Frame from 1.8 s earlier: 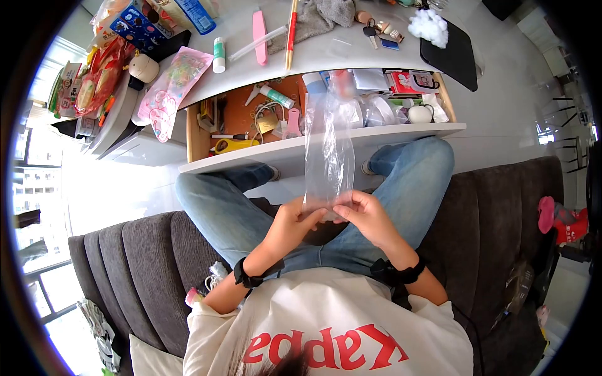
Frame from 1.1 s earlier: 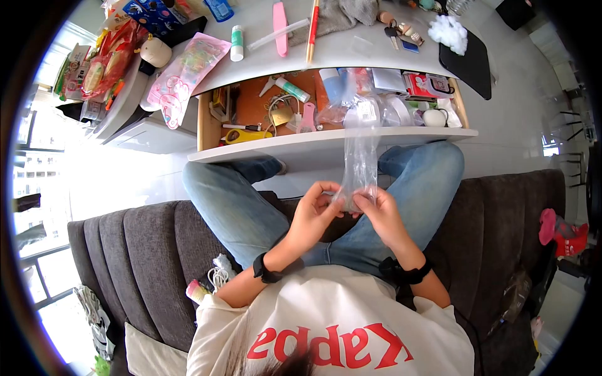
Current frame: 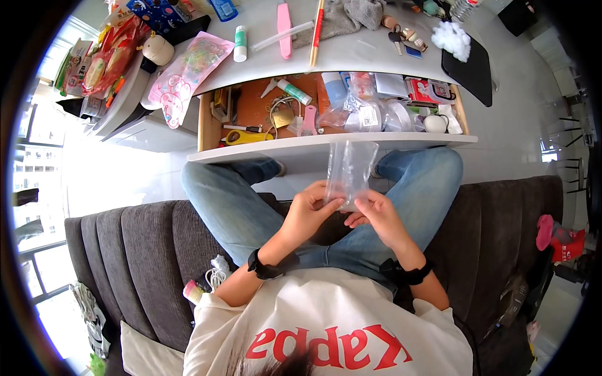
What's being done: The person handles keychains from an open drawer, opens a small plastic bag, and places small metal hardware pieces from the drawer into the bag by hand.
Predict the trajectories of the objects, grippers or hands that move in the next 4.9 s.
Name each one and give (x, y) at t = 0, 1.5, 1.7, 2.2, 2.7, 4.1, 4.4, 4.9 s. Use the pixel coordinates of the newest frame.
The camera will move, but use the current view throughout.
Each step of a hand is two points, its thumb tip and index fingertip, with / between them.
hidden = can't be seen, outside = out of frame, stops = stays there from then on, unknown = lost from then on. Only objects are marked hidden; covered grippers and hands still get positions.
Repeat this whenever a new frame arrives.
long clear plastic bag: (350, 174) (328, 186) (336, 185) (346, 190) (421, 128) hidden hidden hidden
left hand: (339, 202)/(344, 195) (320, 186)/(320, 189) (320, 187)/(322, 186) (334, 187)/(333, 183) (397, 136)/(400, 127) (244, 118)/(245, 111) (243, 118)/(245, 110) (247, 133)/(241, 96)
right hand: (356, 201)/(348, 200) (333, 201)/(328, 189) (338, 196)/(335, 186) (354, 191)/(349, 188) (440, 135)/(438, 129) (292, 122)/(289, 107) (296, 124)/(292, 110) (257, 99)/(258, 100)

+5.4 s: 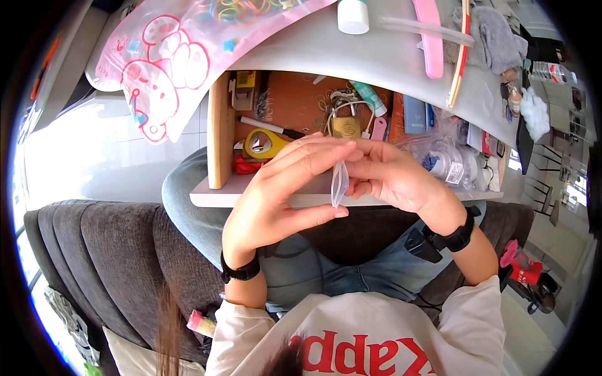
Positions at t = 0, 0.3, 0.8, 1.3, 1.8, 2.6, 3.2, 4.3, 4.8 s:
small clear zip bag: (340, 183) (343, 190) (343, 224) (267, 179) (281, 186) (283, 187) (284, 182) stops
brass padlock: (346, 127) (346, 127) (346, 127) (346, 127) (346, 127) (346, 127) (342, 140) (356, 166) (356, 166)
left hand: (343, 224)/(349, 147) (343, 223)/(348, 141) (341, 238)/(355, 202) (288, 197)/(272, 154) (287, 202)/(278, 166) (283, 200)/(278, 166) (282, 194)/(279, 161) stops
right hand: (348, 163)/(340, 158) (360, 203)/(354, 198) (363, 226)/(361, 216) (318, 130)/(313, 125) (312, 144)/(308, 135) (350, 142)/(329, 126) (357, 150)/(343, 119) (344, 105)/(344, 90) (337, 111)/(336, 105)

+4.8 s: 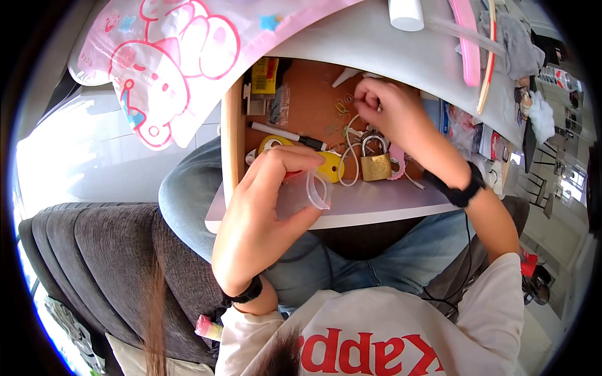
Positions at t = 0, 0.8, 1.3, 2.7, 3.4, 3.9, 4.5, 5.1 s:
right hand: (359, 108)/(359, 101) (369, 110)/(365, 95) (368, 109)/(369, 100) (369, 123)/(369, 112) (362, 117)/(364, 108) (359, 110)/(364, 99) (358, 101)/(357, 92) (357, 116)/(358, 108)

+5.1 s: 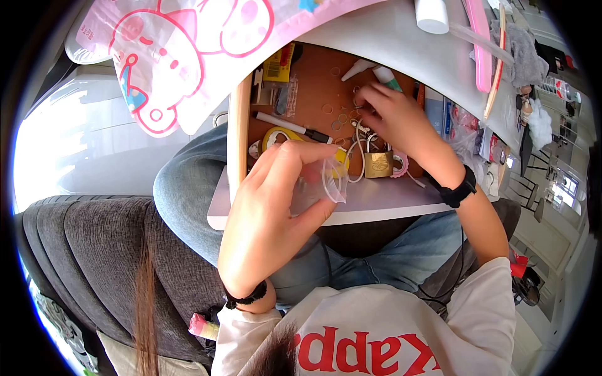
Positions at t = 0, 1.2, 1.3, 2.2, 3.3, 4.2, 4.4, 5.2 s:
small clear zip bag: (333, 180) (333, 180) (333, 181) (330, 179) (318, 201) (318, 186) (319, 184) (307, 193)
small silver metal piece: hidden hidden hidden hidden (390, 105) hidden hidden (324, 202)
left hand: (324, 200)/(318, 154) (326, 200)/(321, 155) (325, 201)/(320, 156) (323, 195)/(328, 154) (328, 206)/(335, 177) (327, 195)/(329, 164) (328, 191)/(332, 164) (319, 198)/(315, 178)
right hand: (365, 113)/(366, 105) (378, 84)/(382, 73) (379, 83)/(381, 76) (349, 199)/(348, 183) (398, 137)/(386, 115) (369, 139)/(369, 133) (370, 137)/(367, 134) (336, 203)/(338, 196)

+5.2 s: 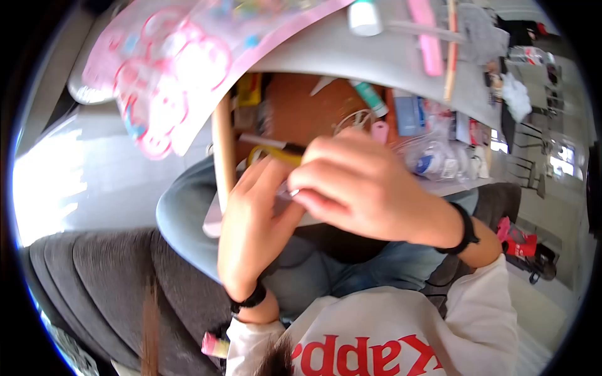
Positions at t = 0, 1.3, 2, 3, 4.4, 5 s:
small clear zip bag: (286, 193) (279, 196) (280, 195) (264, 179) (293, 185) (291, 193)
green and white glue stick: (370, 98) (343, 109) (334, 97) stops
pink bottle opener: (380, 133) (380, 133) (371, 128) hidden (352, 124) (352, 124)
left hand: (298, 196)/(291, 179) (307, 194)/(290, 186) (305, 194)/(289, 186) (287, 178)/(278, 176) (312, 189)/(295, 179) (310, 192)/(289, 189)
right hand: (308, 195)/(305, 186) (361, 117)/(357, 99) (390, 155)/(366, 147) unknown

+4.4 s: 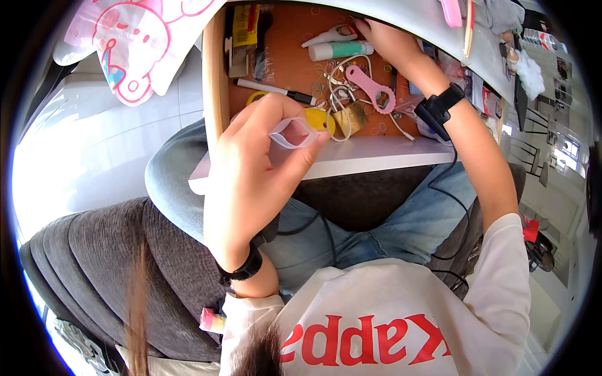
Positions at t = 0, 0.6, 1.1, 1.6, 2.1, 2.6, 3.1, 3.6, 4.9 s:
small clear zip bag: (293, 133) (291, 142) (293, 144) (297, 140) (297, 142) (414, 201) (446, 242) (419, 244) (413, 189)
small metal hardware pieces: hidden hidden hidden hidden hidden (406, 223) (437, 259) hidden hidden
left hand: (317, 139)/(297, 126) (315, 142)/(289, 137) (317, 142)/(290, 137) (313, 144)/(291, 133) (311, 145)/(299, 123) (405, 217)/(423, 150) (443, 245)/(445, 223) (415, 250)/(418, 242) (405, 216)/(416, 202)
right hand: (358, 30)/(363, 24) (347, 26)/(360, 28) (362, 33)/(357, 39) (350, 88)/(352, 84) (326, 163)/(324, 134) (451, 193)/(449, 179) (463, 234)/(469, 215) (433, 241)/(437, 235) (418, 206)/(432, 193)

